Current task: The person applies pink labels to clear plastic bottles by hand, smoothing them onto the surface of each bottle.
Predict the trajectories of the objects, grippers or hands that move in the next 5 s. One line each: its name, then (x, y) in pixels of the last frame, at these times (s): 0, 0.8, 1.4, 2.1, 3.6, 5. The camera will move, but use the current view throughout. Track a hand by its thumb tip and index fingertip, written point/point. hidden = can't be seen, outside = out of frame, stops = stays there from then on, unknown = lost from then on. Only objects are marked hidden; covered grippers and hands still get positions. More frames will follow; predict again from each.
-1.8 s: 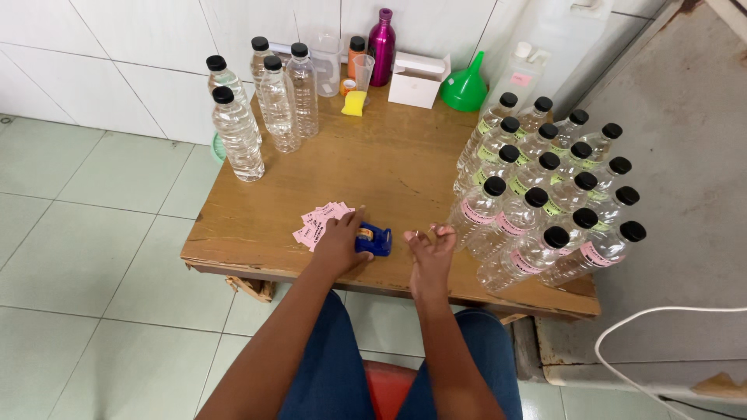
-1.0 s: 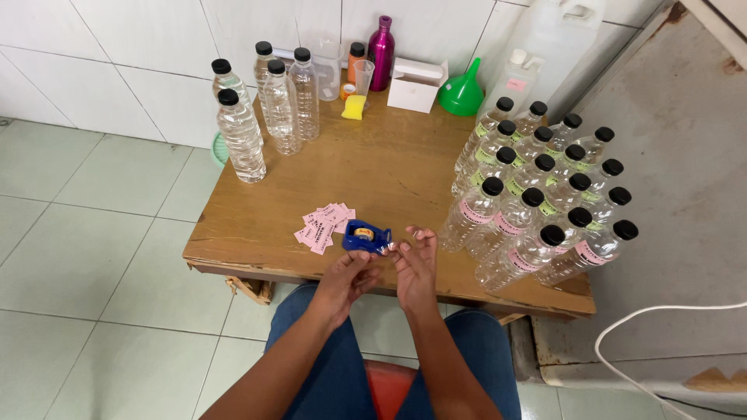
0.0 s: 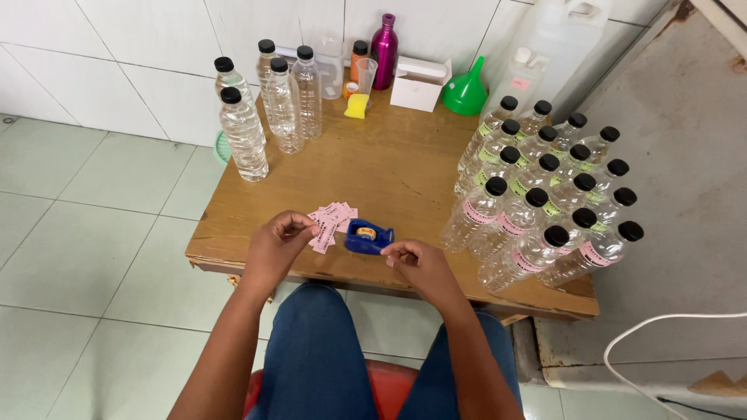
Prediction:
strip of clear tape: (351, 241) (347, 247) (341, 245) (347, 241) (365, 241) (303, 210)
left hand: (320, 230)/(316, 225) (313, 225)/(293, 187) (314, 221)/(274, 178) (339, 238)/(306, 180) (361, 238)/(368, 243) (295, 211)/(294, 211)
right hand: (389, 265)/(386, 256) (380, 280)/(376, 267) (370, 290)/(367, 247) (400, 253)/(401, 236) (370, 249)/(367, 245) (324, 236)/(331, 219)

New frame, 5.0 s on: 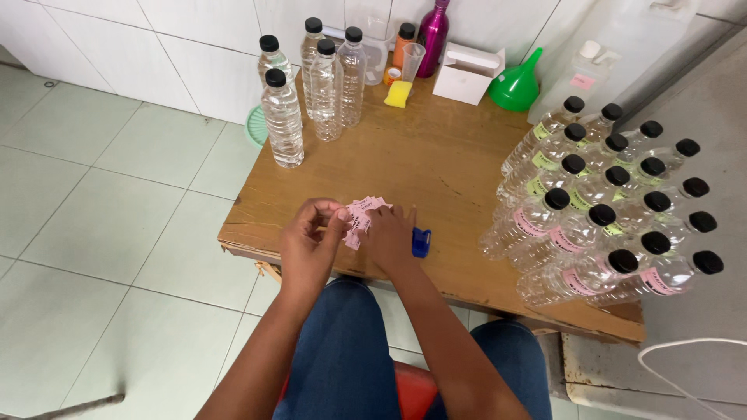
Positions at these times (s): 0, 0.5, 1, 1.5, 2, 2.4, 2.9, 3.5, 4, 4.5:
strip of clear tape: (349, 210) (347, 206) (347, 202) (372, 224) (392, 226) (396, 233) (396, 235) (398, 236) hidden hidden
pink paper label: hidden hidden (365, 219) (380, 227) (396, 233) (398, 236) (397, 237) (399, 239) (399, 238) (405, 235)
left hand: (341, 211)/(339, 210) (346, 212)/(345, 212) (347, 215)/(344, 213) (367, 223)/(366, 224) (391, 231)/(393, 235) (392, 232)/(396, 235) (391, 232)/(396, 234) (395, 240)/(400, 237) (398, 243)/(398, 244) (402, 253)/(403, 240)
right hand: (358, 232)/(367, 214) (359, 235)/(371, 216) (365, 226)/(369, 218) (380, 229)/(385, 230) (398, 240)/(397, 223) (399, 244)/(396, 223) (398, 247)/(399, 222) (399, 247)/(396, 228) (403, 230)/(399, 226) (410, 229)/(405, 228)

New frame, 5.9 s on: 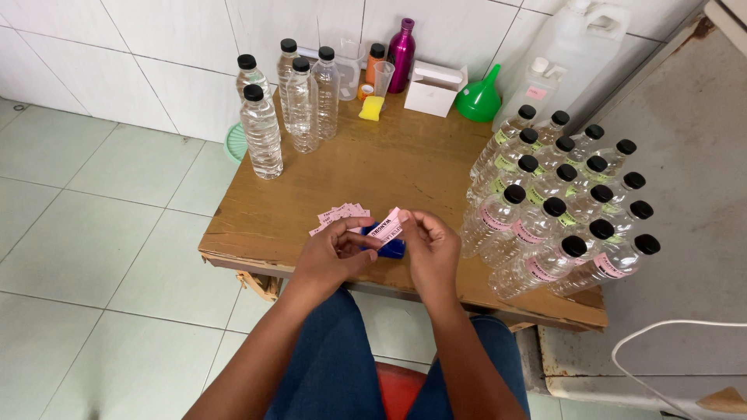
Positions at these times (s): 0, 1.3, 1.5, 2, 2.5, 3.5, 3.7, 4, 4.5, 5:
pink paper label: (386, 229) (384, 231) (382, 232) (381, 239) (365, 228) (327, 227) (295, 230) (278, 234) (272, 238) (255, 238)
left hand: (376, 257)/(375, 225) (381, 254)/(378, 248) (386, 252)/(383, 249) (390, 261)/(391, 255) (390, 238)/(384, 238) (336, 225)/(334, 229) (300, 226)/(300, 230) (281, 230)/(282, 233) (273, 238)/(276, 236) (256, 236)/(257, 235)
right hand: (404, 212)/(396, 212) (392, 207)/(388, 207) (387, 203)/(385, 201) (372, 218)/(366, 204) (387, 229)/(386, 212) (359, 233)/(362, 216) (338, 207)/(342, 190) (293, 181)/(313, 153) (245, 145)/(285, 124) (250, 145)/(276, 129)

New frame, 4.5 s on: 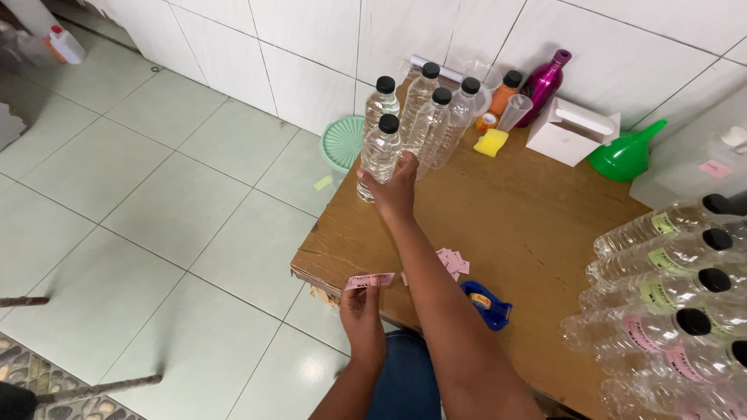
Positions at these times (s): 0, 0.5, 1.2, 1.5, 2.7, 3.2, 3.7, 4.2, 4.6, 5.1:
pink paper label: (370, 280) (354, 278) (351, 271) (384, 288) (415, 310) (432, 317) (447, 333) (447, 329) (463, 341) (491, 369)
clear plastic bottle with black cap: (379, 157) (380, 158) (454, 257) (480, 306) (469, 298) stops
left hand: (372, 281)/(374, 279) (357, 277)/(356, 274) (354, 270)/(347, 268) (393, 286)/(384, 282) (424, 309)/(415, 300) (439, 314)/(432, 308) (462, 331)/(454, 323) (458, 328)/(451, 319) (476, 341)/(470, 331) (509, 376)/(500, 360)
right hand: (361, 171)/(404, 152) (364, 169)/(392, 156) (441, 276)/(481, 234) (464, 328)/(503, 279) (451, 313)/(478, 273) (448, 317)/(486, 281) (450, 316)/(478, 274) (481, 332)/(504, 278) (513, 393)/(542, 351) (501, 381)/(508, 370)

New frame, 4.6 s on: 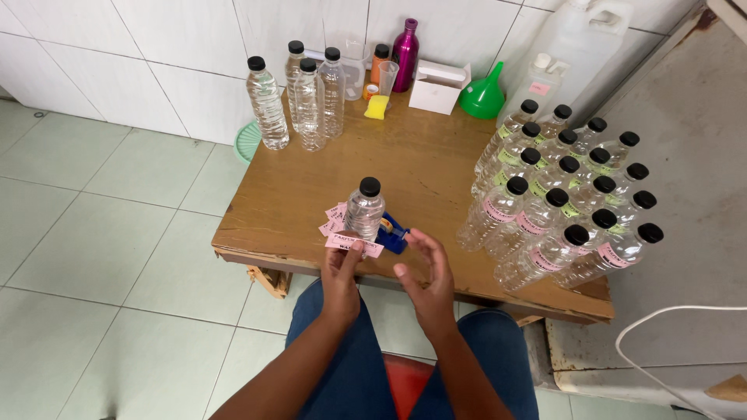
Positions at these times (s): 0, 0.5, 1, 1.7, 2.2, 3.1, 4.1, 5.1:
pink paper label: (355, 245) (381, 260) (380, 253) (363, 230) (361, 226) stops
left hand: (363, 241)/(360, 237) (392, 257)/(386, 250) (363, 241)/(363, 243) (350, 221)/(347, 218) (352, 217)/(345, 209) (345, 218)/(341, 210) (347, 217)/(332, 210) (368, 240)/(344, 205)
right hand: (394, 266)/(413, 232) (392, 267)/(397, 260) (393, 259)/(396, 253) (373, 236)/(380, 232) (371, 233)/(390, 199) (373, 230)/(388, 196) stops

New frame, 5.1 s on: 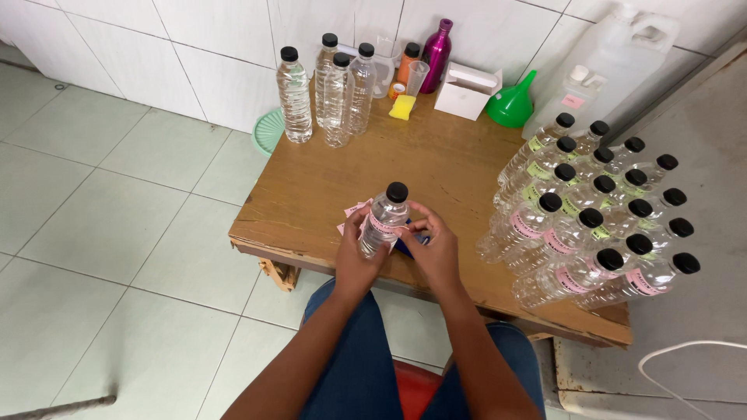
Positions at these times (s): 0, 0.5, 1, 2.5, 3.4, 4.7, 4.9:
right hand: (396, 231)/(411, 202) (385, 238)/(407, 213) (398, 237)/(407, 209) (398, 231)/(407, 211) (419, 235)/(425, 238) (407, 230)/(411, 224) (408, 228)/(411, 223)

